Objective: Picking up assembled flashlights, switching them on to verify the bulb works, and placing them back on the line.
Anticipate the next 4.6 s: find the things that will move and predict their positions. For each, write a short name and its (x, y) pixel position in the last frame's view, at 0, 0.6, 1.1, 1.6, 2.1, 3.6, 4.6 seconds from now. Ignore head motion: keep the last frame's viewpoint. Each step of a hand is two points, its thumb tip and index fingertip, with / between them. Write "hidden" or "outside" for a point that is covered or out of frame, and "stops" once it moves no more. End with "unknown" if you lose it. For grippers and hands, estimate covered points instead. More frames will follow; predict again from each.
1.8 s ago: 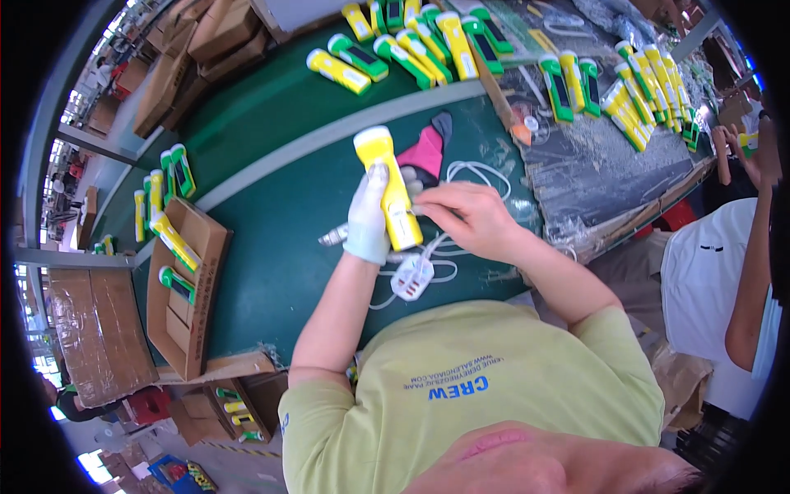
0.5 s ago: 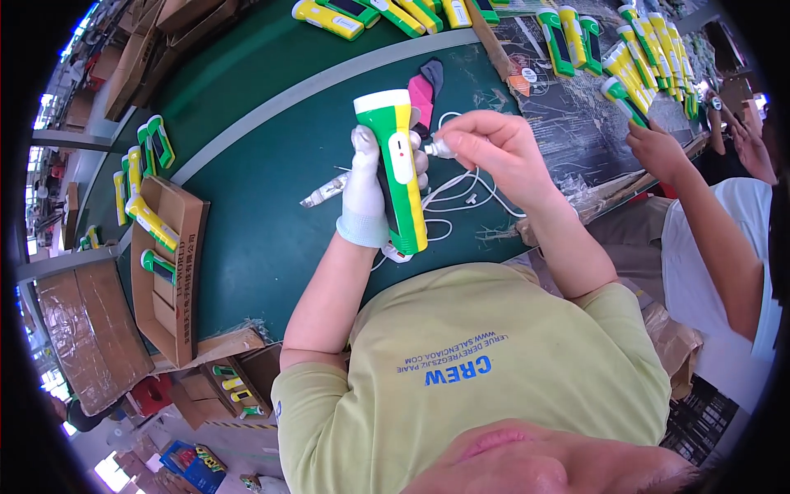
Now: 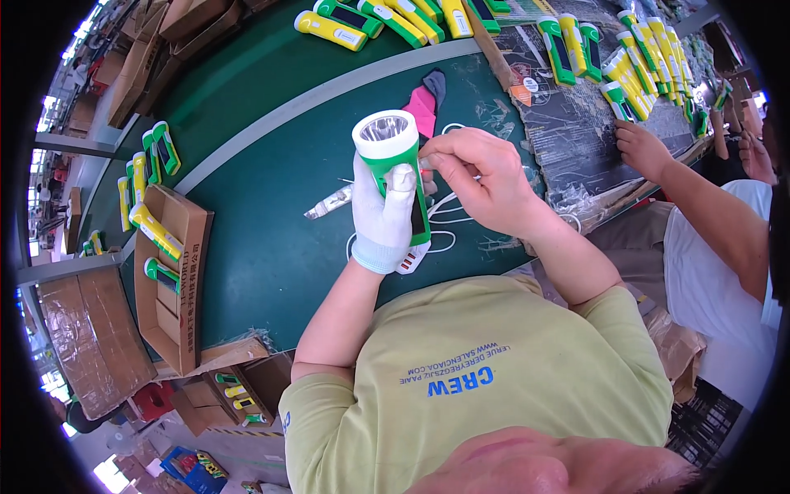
yellow and green flashlight: (397, 175) (391, 163) (610, 46) (545, 63) stops
yellow and green flashlight: (331, 30) (331, 30) (331, 30) (331, 30) (353, 36) (385, 143) (395, 141)
white charging cable: (454, 130) (472, 144) (499, 156) (500, 143) (500, 140) (463, 171) (470, 140)
left hand: (404, 162)/(394, 139) (336, 144)/(376, 128) (344, 157)/(359, 131) (329, 65)/(331, 69) (362, 54)/(342, 34) (389, 120)/(397, 118) (395, 118)/(398, 113)
right hand: (440, 159)/(434, 155) (429, 228)/(430, 170) (593, 70)/(579, 65) (535, 91)/(540, 77) (519, 116)/(521, 112) (457, 166)/(475, 105) (425, 187)/(413, 183)

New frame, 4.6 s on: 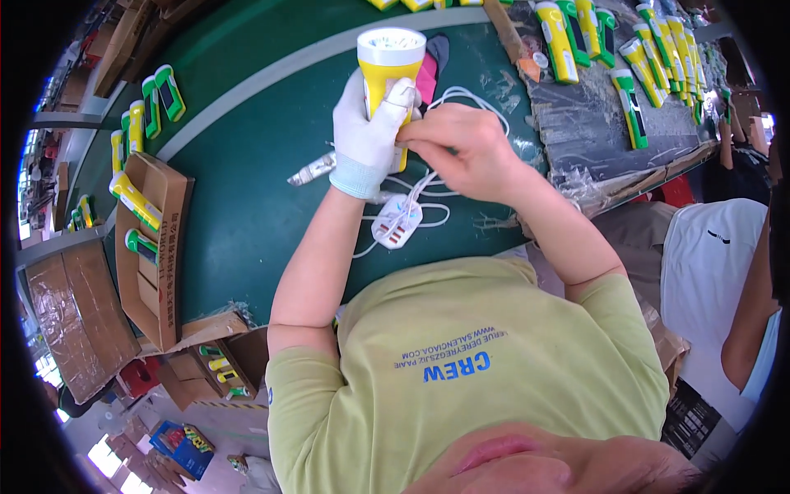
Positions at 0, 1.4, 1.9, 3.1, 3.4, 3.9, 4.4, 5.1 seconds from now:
yellow and green flashlight: (391, 99) (375, 73) (380, 87) (380, 108) (399, 128) (386, 129) (388, 157) (403, 171)
white charging cable: (475, 105) (478, 129) (477, 129) (474, 132) (473, 135) (474, 114) (473, 95) (495, 103)
left hand: (392, 74)/(397, 71) (358, 37)/(384, 47) (376, 56)/(390, 62) (376, 73)/(388, 73) (369, 92)/(412, 95) (369, 98)/(400, 102) (342, 113)/(404, 113) (404, 146)/(415, 141)
right hand: (421, 152)/(408, 147) (420, 201)/(411, 191) (419, 221)/(409, 213) (422, 237)/(408, 229) (417, 219)/(404, 207) (448, 166)/(437, 156) (435, 136)/(422, 127) (452, 153)/(439, 145)

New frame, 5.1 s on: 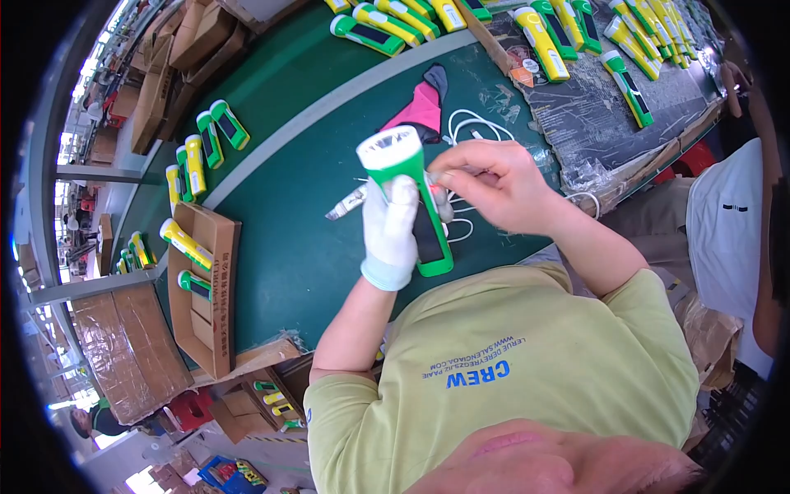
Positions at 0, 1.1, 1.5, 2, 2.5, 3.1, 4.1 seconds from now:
yellow and green flashlight: (411, 200) (374, 84) (400, 113) (538, 33) (511, 51) (522, 38) (522, 38)
yellow and green flashlight: (367, 36) (367, 36) (367, 36) (367, 36) (367, 36) (358, 41) (383, 146)
white charging cable: (475, 127) (486, 156) (484, 184) (489, 161) (508, 154) (509, 157) (466, 189)
left hand: (407, 179)/(419, 174) (187, 136)/(212, 105) (400, 154)/(376, 100) (389, 136)/(388, 104) (350, 73)/(354, 76) (364, 53)/(363, 54) (265, 153)/(293, 146)
right hand: (448, 178)/(437, 173) (425, 35)/(433, 64) (438, 56)/(430, 84) (532, 90)/(523, 77) (527, 79)/(536, 58) (547, 78)/(552, 57) (431, 122)/(427, 90)

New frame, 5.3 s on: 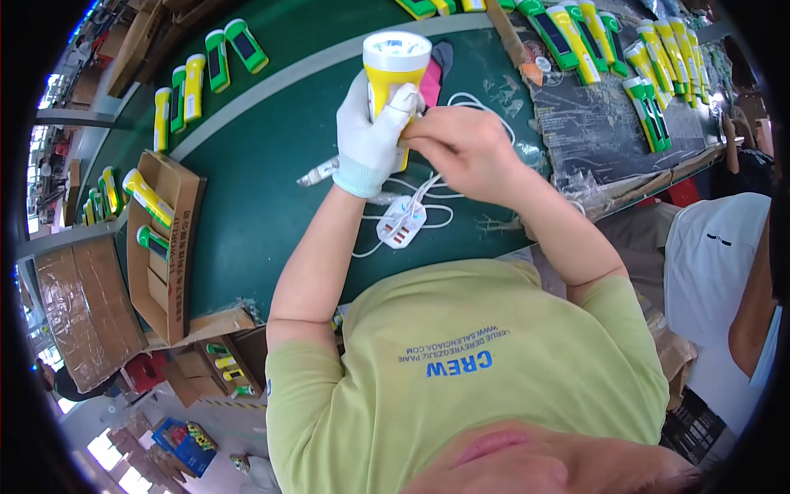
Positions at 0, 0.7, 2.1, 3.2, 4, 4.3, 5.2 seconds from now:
yellow and green flashlight: (395, 99) (410, 115) (371, 135) (419, 83) (397, 110) (407, 88) (617, 4)
white charging cable: (481, 111) (461, 175) (485, 141) (476, 146) (473, 139) (472, 158) (492, 128)
left hand: (401, 85)/(399, 73) (362, 83)/(421, 88) (326, 109)/(376, 86) (417, 114)/(414, 73) (408, 107)/(402, 74) (385, 113)/(376, 77) (372, 84)/(402, 92)
right hand: (420, 150)/(412, 145) (448, 130)/(435, 130) (496, 101)/(497, 84) (484, 67)/(455, 86) (504, 68)/(480, 67) (446, 94)/(447, 59) (530, 18)/(527, 11)

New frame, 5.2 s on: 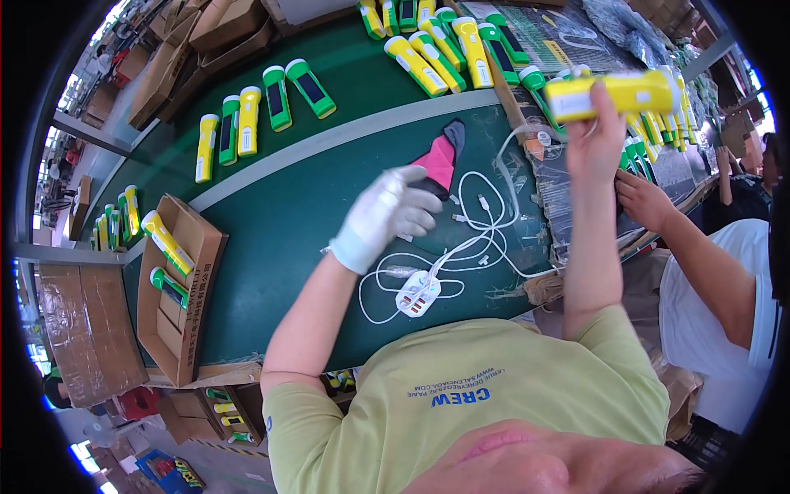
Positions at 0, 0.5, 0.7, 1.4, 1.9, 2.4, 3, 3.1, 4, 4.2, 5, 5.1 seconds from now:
yellow and green flashlight: (611, 96) (541, 58) (526, 47) stops
yellow and green flashlight: (311, 89) (319, 83) (300, 85) (422, 215) (428, 219) (387, 209) (396, 195) (398, 194) (428, 227) (430, 233) (440, 222) (436, 220)
white charging cable: (500, 210) (517, 211) (516, 206) (483, 253) (468, 261) (480, 248) (484, 217) (484, 218) (473, 259) (470, 269) (492, 247) (489, 246)
left hand: (398, 170)/(420, 173) (347, 111)/(331, 97) (313, 97)/(302, 94) (358, 231)/(367, 192) (439, 226)/(444, 181) (366, 177)/(389, 180) (395, 168)/(406, 158) (386, 160)/(404, 156) (399, 196)/(423, 188) (418, 209)/(410, 190) (295, 138)/(315, 128) (329, 153)/(328, 127)
right hand: (535, 107)/(532, 96) (536, 46)/(547, 67) (571, 59)/(567, 63) (481, 153)/(448, 152) (456, 193)/(462, 149) (467, 208)/(459, 199) (437, 283)/(422, 282) (437, 294)/(422, 293) (455, 202)/(447, 198) (452, 213)/(445, 208) (467, 169)/(467, 171) (470, 164)/(469, 169)

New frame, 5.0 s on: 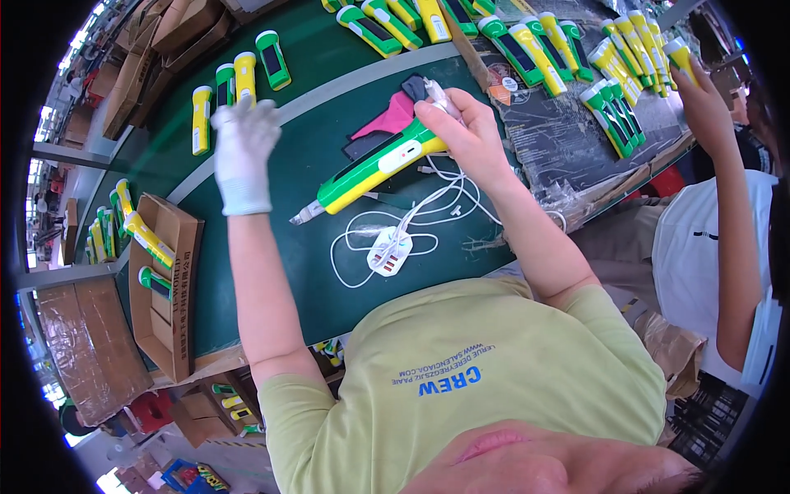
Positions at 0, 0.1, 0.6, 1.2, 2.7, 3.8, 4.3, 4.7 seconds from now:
yellow and green flashlight: (383, 164) (381, 161) (372, 148) (554, 26) hidden hidden hidden hidden
yellow and green flashlight: (201, 120) (201, 120) (201, 120) (205, 112) (447, 176) (341, 149) (369, 157) (376, 178)
white charging cable: (457, 191) (453, 191) (433, 143) (501, 162) (468, 190) (444, 138) (445, 158) (444, 201)
left hand: (244, 112)/(266, 100) (274, 118)/(274, 96) (375, 166)/(379, 123) (224, 128)/(202, 122) (387, 186)/(432, 183) (360, 126)/(363, 114) (340, 128)/(387, 128) (335, 136)/(391, 133)
right hand: (416, 111)/(420, 116) (419, 106)/(422, 114) (414, 192)/(414, 160) (552, 45)/(569, 45) (428, 122)/(401, 109) (398, 201)/(391, 197) (407, 212)/(395, 205) (410, 139)/(401, 136)

